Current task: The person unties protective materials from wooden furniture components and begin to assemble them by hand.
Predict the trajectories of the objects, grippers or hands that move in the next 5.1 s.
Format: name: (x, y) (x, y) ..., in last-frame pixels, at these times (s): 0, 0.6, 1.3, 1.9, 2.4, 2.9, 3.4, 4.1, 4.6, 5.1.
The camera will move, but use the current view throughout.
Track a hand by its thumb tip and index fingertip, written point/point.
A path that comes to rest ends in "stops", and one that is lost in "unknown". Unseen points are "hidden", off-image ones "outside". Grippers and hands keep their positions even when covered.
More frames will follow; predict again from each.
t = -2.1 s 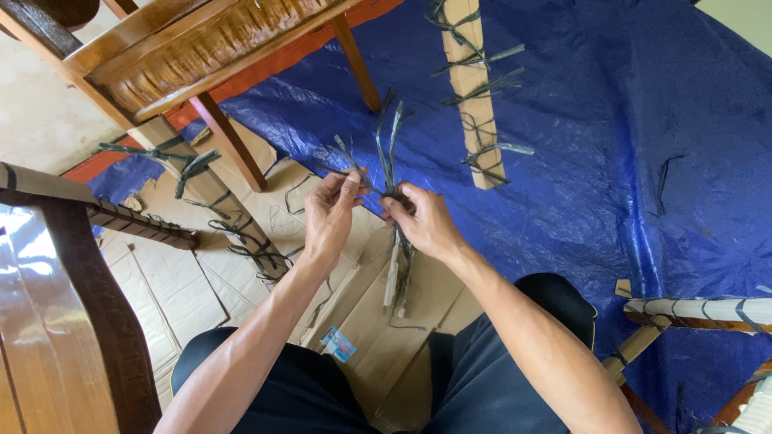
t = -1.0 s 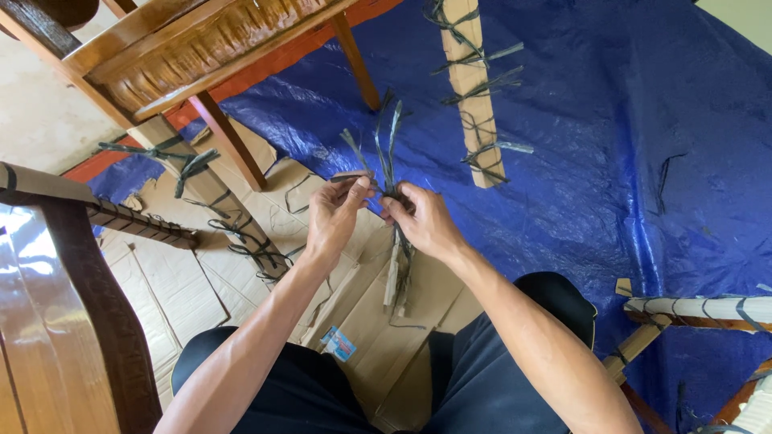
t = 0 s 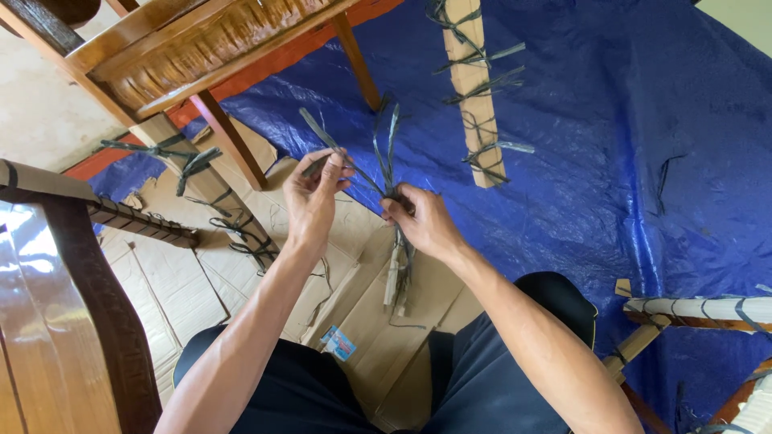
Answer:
bundle of dark plastic ties: (394, 198) (401, 203) (407, 204) (423, 245) stops
single dark plastic tie: (341, 157) (318, 144) (283, 134) (377, 163) (453, 121) (532, 91) (518, 95) (493, 69) hidden hidden
left hand: (337, 157)/(343, 153) (304, 140)/(310, 134) (251, 127)/(257, 119) (367, 162)/(373, 158) (376, 111)/(383, 110) (428, 125)/(432, 115) (464, 122)/(469, 95) (176, 144)/(105, 132) (261, 195)/(227, 172) (371, 247)/(348, 242)
right hand: (385, 201)/(390, 210) (392, 203)/(399, 210) (408, 210)/(410, 198) (394, 191)/(381, 180) (477, 123)/(464, 138) (553, 90)/(541, 94) (543, 99)/(534, 79) (458, 77)/(493, 36) (493, 76)/(504, 58) (453, 168)/(456, 148)

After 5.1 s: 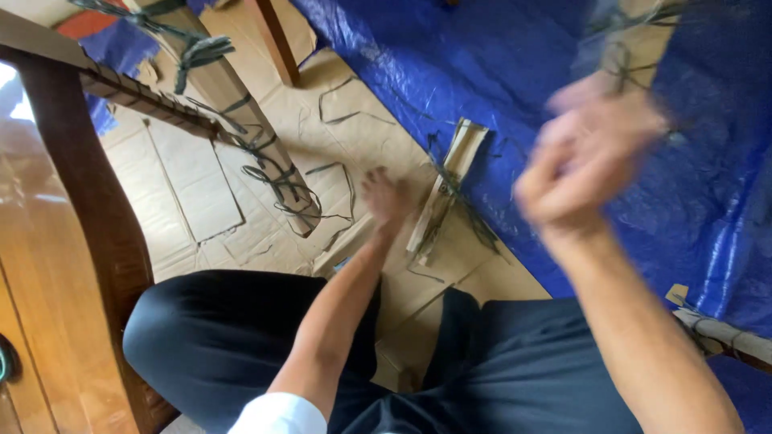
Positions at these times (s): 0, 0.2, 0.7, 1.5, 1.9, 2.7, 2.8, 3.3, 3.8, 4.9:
folded cardboard strip: (446, 190) (446, 190) (478, 192) (501, 177) (467, 189) (462, 187) (458, 197) (459, 214) (450, 227) (501, 187)
bundle of dark plastic ties: (456, 193) (456, 193) (491, 214) (509, 208) (480, 193) (444, 172) (442, 182) (441, 212) (432, 230) (478, 194)
thin dark string scrap: (338, 105) (338, 105) (338, 105) (409, 88) hidden hidden hidden hidden hidden hidden
left hand: (405, 180)/(381, 168) (372, 190)/(341, 186) (359, 141)/(349, 128) (427, 126)/(415, 126) (425, 155)/(422, 154) (448, 166)/(439, 162) (447, 174)/(440, 177) (444, 183)/(439, 185) (431, 168)/(429, 179) (471, 214)/(473, 190)
right hand: (568, 111)/(587, 82) (473, 160)/(473, 148) (454, 211)/(491, 196) (481, 198)/(503, 198) (472, 197)/(481, 186) (459, 181)/(448, 178) (453, 189)/(441, 185) (455, 210)/(445, 203) (430, 226)/(423, 223) (474, 176)/(466, 182)

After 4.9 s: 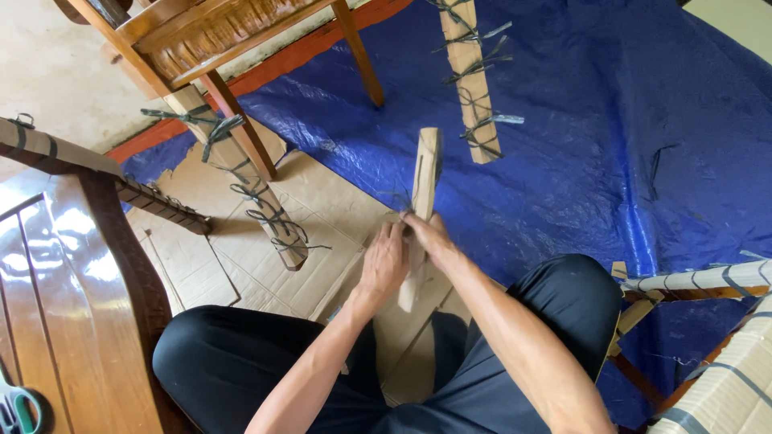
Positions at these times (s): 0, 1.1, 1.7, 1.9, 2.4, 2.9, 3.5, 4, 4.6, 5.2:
wooden armchair with cardboard-wrapped legs: (241, 24) (241, 24) (311, 47) (319, 62) (343, 82) (333, 65) (311, 78) (329, 94) stops
folded cardboard strip: (420, 217) (511, 123) (505, 100) (472, 120) (480, 157) (506, 161) (508, 171) (483, 226) (435, 253) (427, 253)
bundle of dark plastic ties: (407, 227) (474, 151) (443, 148) (429, 141) (446, 169) (475, 172) (483, 176) (467, 223) (460, 240) (452, 234)
left hand: (402, 241)/(399, 223) outside outside outside outside (414, 73)/(385, 10) (428, 118)/(428, 49) (446, 232)/(441, 206) (437, 241)/(438, 235) (448, 238)/(442, 243)
right hand: (402, 215)/(400, 222) (484, 134)/(490, 126) (454, 118)/(463, 102) (434, 124)/(438, 117) (458, 142)/(460, 139) (487, 151)/(484, 150) (494, 159)/(491, 159) (467, 214)/(462, 220) (430, 256)/(432, 240) (442, 256)/(429, 250)

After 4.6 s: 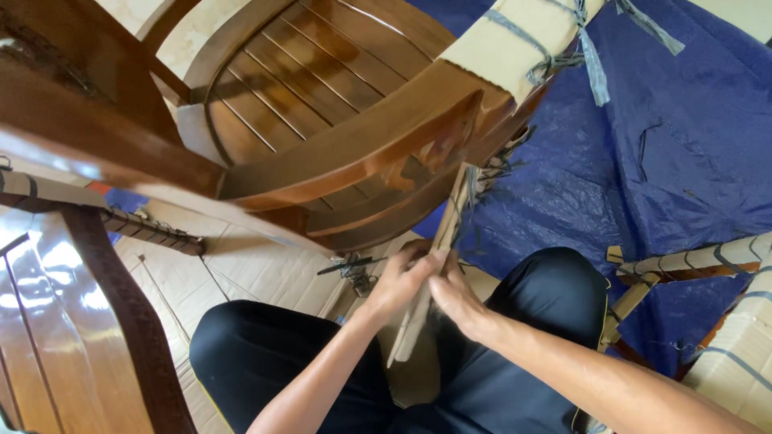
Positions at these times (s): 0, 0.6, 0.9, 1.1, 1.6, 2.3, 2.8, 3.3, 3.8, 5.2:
folded cardboard strip: (434, 263) (427, 264) (450, 273) (446, 273) (434, 264) (440, 276) (435, 269) (435, 274) (428, 263) (434, 259)
bundle of dark plastic ties: (458, 247) (450, 242) (475, 243) (474, 243) (461, 235) (461, 237) (463, 234) (461, 285) stops
left hand: (436, 253)/(435, 244) (447, 249)/(440, 252) (469, 253)/(464, 251) (465, 249)/(458, 251) (432, 254)/(439, 255) (431, 263)/(430, 253) (424, 253)/(429, 242) (427, 254)/(430, 237) (423, 249)/(430, 230) (432, 248)/(425, 232)
right hand: (429, 267)/(429, 249) (442, 266)/(428, 261) (467, 256)/(449, 256) (469, 251)/(454, 245) (458, 237)/(439, 234) (453, 238)/(434, 238) (458, 239)/(441, 229) (464, 221)/(439, 235) (459, 225)/(445, 233) (460, 228)/(446, 224)

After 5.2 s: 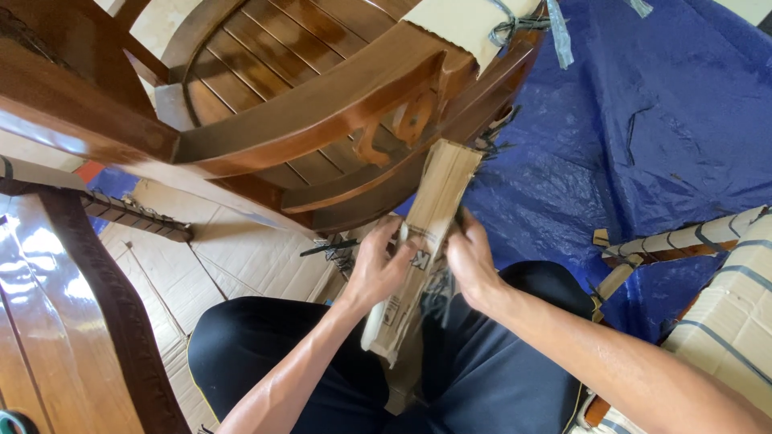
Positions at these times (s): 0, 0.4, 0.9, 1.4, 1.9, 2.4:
folded cardboard strip: (419, 251) (415, 260) (479, 205) (451, 85) (505, 95) (502, 204)
bundle of dark plastic ties: (444, 277) (479, 200) (558, 183) (587, 95) (594, 37) (580, 135)
left hand: (416, 240)/(410, 224) (421, 229)/(410, 213) (456, 234)/(443, 195) (469, 151)/(428, 34) (450, 17)/outside outside
right hand: (444, 220)/(431, 216) (469, 179)/(460, 190) (547, 167)/(539, 181) outside/(616, 27) outside (567, 115)/(555, 123)

